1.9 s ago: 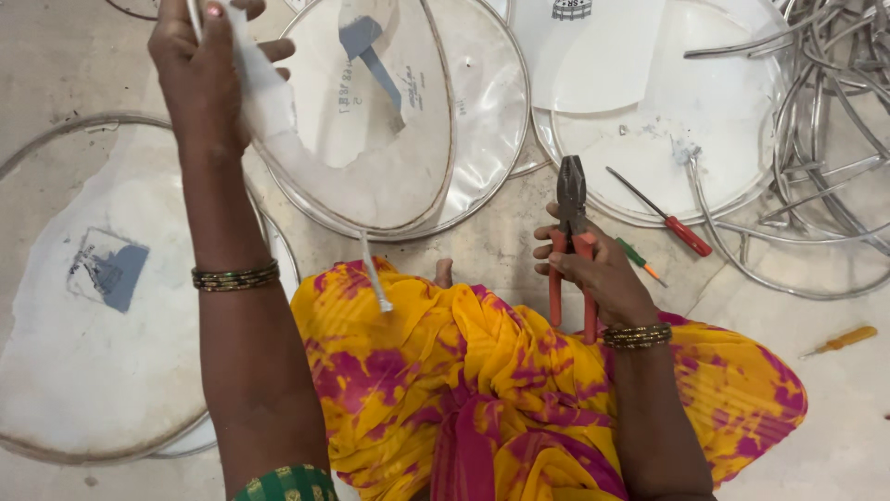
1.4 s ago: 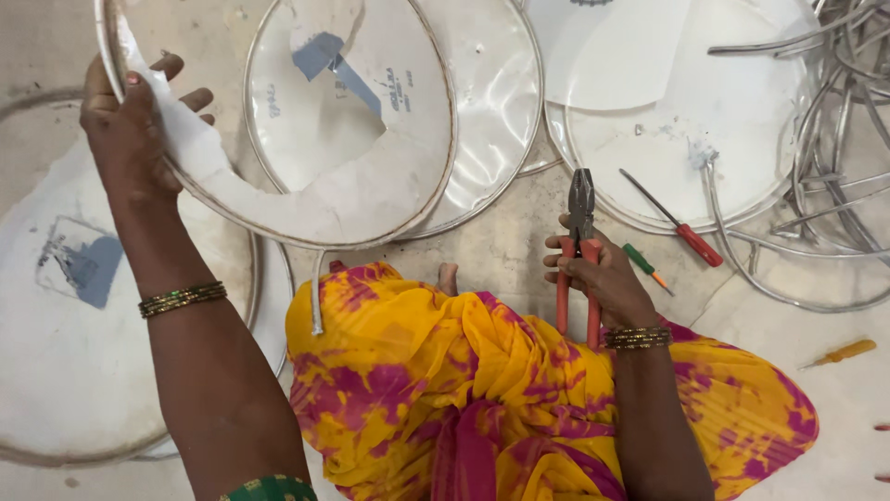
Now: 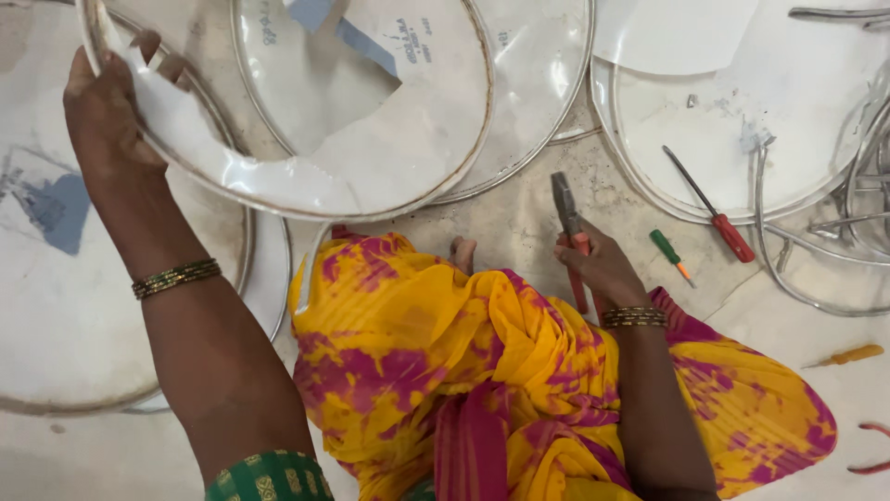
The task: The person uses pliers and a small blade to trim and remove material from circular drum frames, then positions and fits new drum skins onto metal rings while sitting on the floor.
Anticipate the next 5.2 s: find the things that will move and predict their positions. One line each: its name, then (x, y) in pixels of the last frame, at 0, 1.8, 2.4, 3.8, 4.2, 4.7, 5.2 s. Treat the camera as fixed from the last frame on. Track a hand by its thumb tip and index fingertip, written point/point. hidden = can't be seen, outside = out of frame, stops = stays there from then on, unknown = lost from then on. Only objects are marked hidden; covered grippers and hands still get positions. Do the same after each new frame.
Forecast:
torn drum head with metal rim: (289, 70) (456, 21) (468, 12) (538, 37) (544, 44) outside (397, 1)
red-handled pliers: (576, 239) (579, 291) (556, 282) (577, 228) (661, 265) (665, 251) (766, 199)
short metal rim strip: (310, 267) (546, 92) (511, 116) (508, 134) (669, 97) (575, 167) (518, 210)
left hand: (110, 53)/(113, 26) outside outside outside outside outside (278, 41)/(224, 26)
right hand: (556, 250)/(559, 238) (570, 276)/(551, 268) (547, 265)/(528, 255) (532, 221)/(517, 190) (635, 211)/(623, 186) (608, 252)/(602, 223) (736, 243)/(761, 202)

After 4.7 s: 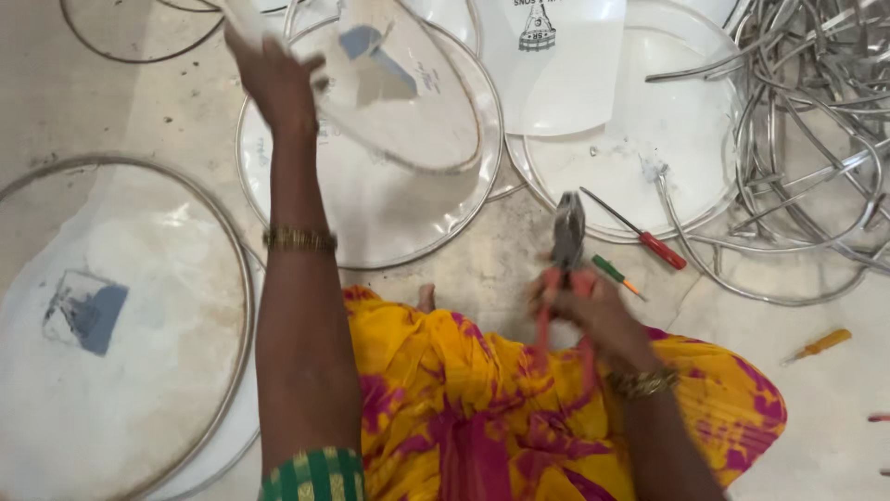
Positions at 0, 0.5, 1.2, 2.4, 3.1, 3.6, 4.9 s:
torn drum head with metal rim: (373, 72) (374, 137) (375, 136) (413, 150) (423, 140) (486, 177) (383, 241)
red-handled pliers: (567, 276) (680, 244) hidden (554, 332) stops
small green and orange screwdriver: (617, 276) (617, 276) (617, 276) hidden (565, 267) (567, 264) (823, 234)
short metal rim strip: (528, 241) (492, 285) (492, 286) hidden hidden hidden hidden
left hand: (275, 44)/(237, 22) (288, 170)/(250, 165) (293, 156)/(252, 137) (367, 192)/(323, 136) (406, 185)/(375, 181) (539, 309)/(523, 281) (393, 151)/(370, 140)
right hand: (548, 295)/(544, 276) (681, 290)/(692, 254) (523, 293)/(524, 280) (616, 311)/(628, 302) (567, 231)/(555, 245) (566, 237)/(563, 232) (875, 180)/(851, 167)

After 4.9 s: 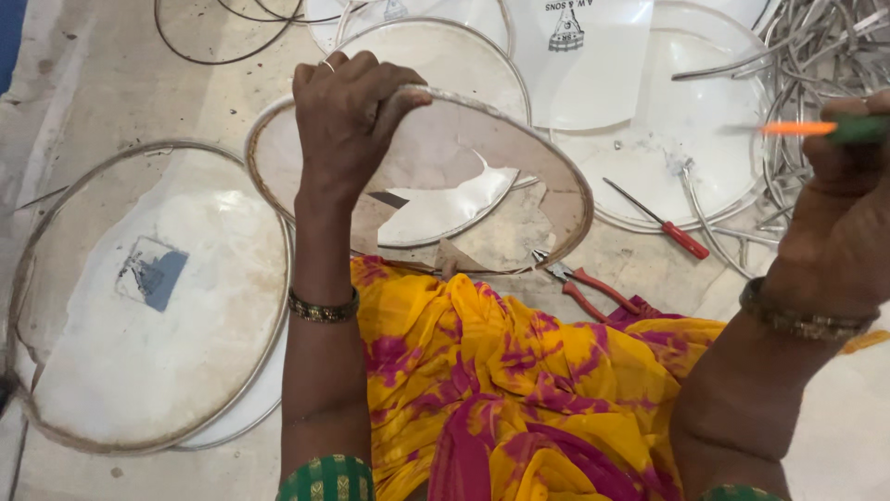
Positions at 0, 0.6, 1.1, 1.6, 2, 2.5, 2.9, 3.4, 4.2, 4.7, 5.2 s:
torn drum head with metal rim: (420, 181) (417, 173) (403, 212) (374, 234) (370, 237) (372, 226) (378, 247) (374, 243) (379, 283) (402, 271) (394, 261)
small green and orange screwdriver: (827, 128) (640, 146) (518, 199) (437, 219) (421, 228) (400, 220) (434, 221) (418, 221) (424, 274) (419, 196) (412, 247)
left hand: (432, 95)/(411, 87) (406, 87)/(384, 77) (370, 192)/(327, 177) (360, 222)/(314, 204) (363, 225)/(318, 204) (374, 213)/(327, 204) (365, 239)/(319, 230) (366, 224)/(320, 221) (369, 292)/(335, 259) (363, 273)/(331, 258) (353, 254)/(319, 241)
right hand: outside/(881, 97) (636, 164)/(641, 155) (524, 230)/(524, 204) (483, 244)/(481, 222) (476, 248)/(474, 224) (443, 224)/(455, 219) (466, 237)/(464, 228) (463, 221)/(447, 217) (459, 275)/(481, 286) (456, 192)/(462, 221) (476, 255)/(462, 237)

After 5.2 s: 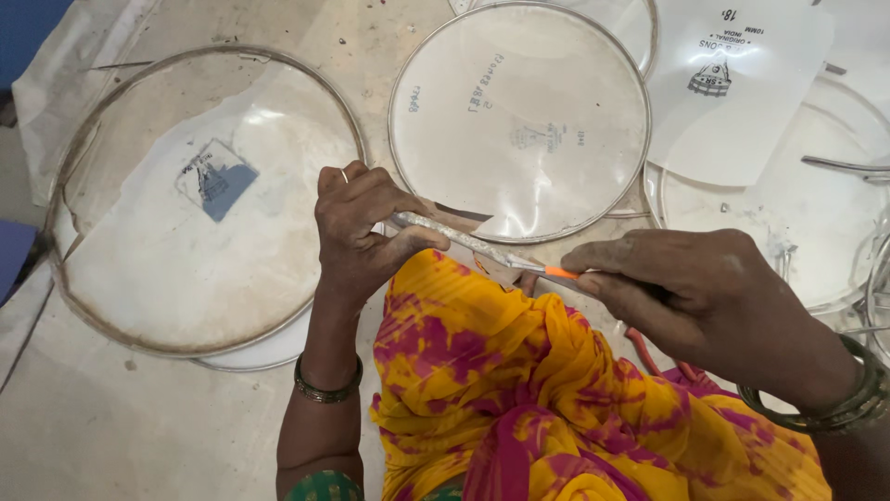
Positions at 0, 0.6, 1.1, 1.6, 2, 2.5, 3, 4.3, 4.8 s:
torn drum head with metal rim: (494, 264) (496, 256) (485, 230) (503, 241) (507, 264) (506, 189) (504, 165) (614, 209) (596, 170)
small green and orange screwdriver: (577, 276) (576, 269) (602, 218) (596, 225) (552, 263) (603, 146) (558, 146) (707, 192) (600, 182)
left hand: (456, 246)/(418, 219) (466, 238)/(426, 217) (487, 210)/(431, 197) (486, 238)/(427, 211) (486, 261)/(453, 218) (505, 142)/(438, 143) (515, 91)/(458, 105) (563, 176)/(508, 187) (571, 143)/(528, 147)
right hand: (597, 290)/(579, 264) (588, 278)/(573, 252) (557, 251)/(560, 205) (611, 228)/(615, 255) (575, 243)/(568, 276) (581, 153)/(594, 141) (537, 151)/(554, 137) (675, 212)/(707, 205) (572, 181)/(590, 157)

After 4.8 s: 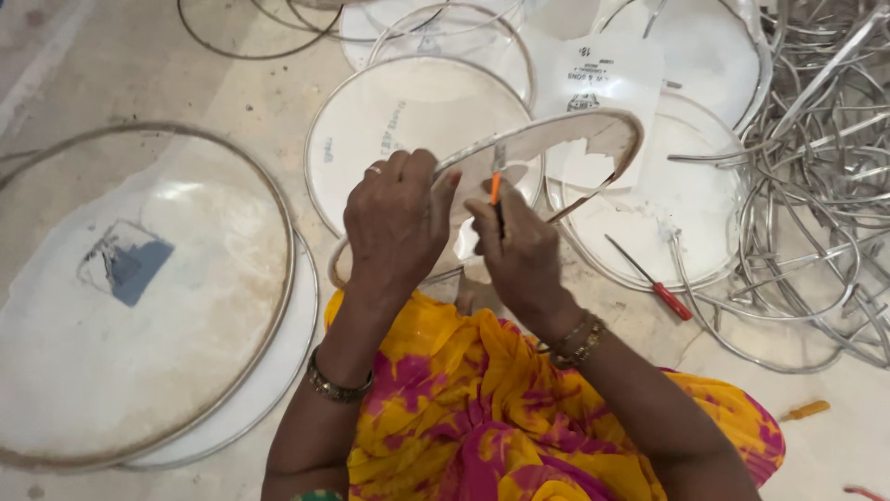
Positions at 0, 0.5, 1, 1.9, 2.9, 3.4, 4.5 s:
torn drum head with metal rim: (487, 192) (501, 238) (501, 264) (482, 261) (459, 301) (454, 299) (448, 308)
small green and orange screwdriver: (495, 202) (525, 267) (609, 295) (603, 252) (509, 320) (508, 320) (516, 311)
left hand: (463, 173)/(428, 181) (523, 234)/(458, 240) (492, 270)/(450, 258) (479, 237)/(470, 217) (434, 302)/(420, 281) (441, 297)/(422, 285) (453, 324)/(418, 298)
right hand: (472, 204)/(483, 183) (520, 269)/(508, 280) (604, 309)/(595, 280) (599, 267)/(598, 240) (552, 352)/(525, 312) (549, 355)/(526, 315) (522, 315)/(501, 310)

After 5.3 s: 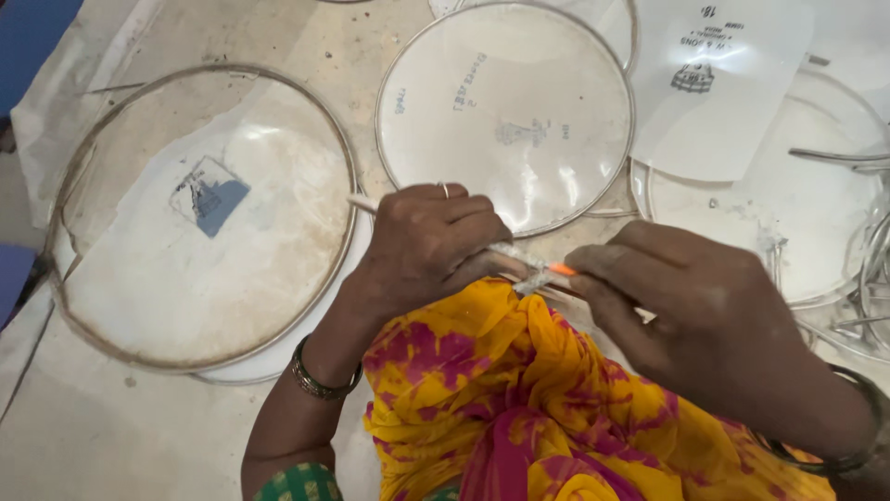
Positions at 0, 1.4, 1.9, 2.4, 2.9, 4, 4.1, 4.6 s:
torn drum head with metal rim: (515, 267) (528, 258) (512, 207) (510, 183) (534, 226) (540, 257) (540, 248) (528, 214)
small green and orange screwdriver: (570, 271) (634, 242) (636, 175) (579, 159) (650, 189) (676, 216) (684, 205) (656, 158)
left hand: (527, 275)/(491, 243) (493, 229)/(484, 203) (492, 155)/(479, 132) (487, 112)/(472, 97) (525, 199)/(505, 166) (536, 224)/(480, 198) (541, 206)/(483, 188) (549, 158)/(488, 168)
right hand: (589, 289)/(584, 268) (679, 279)/(646, 231) (639, 181)/(653, 167) (567, 166)/(586, 144) (659, 221)/(640, 179) (682, 241)/(654, 211) (678, 233)/(661, 193) (633, 168)/(656, 130)

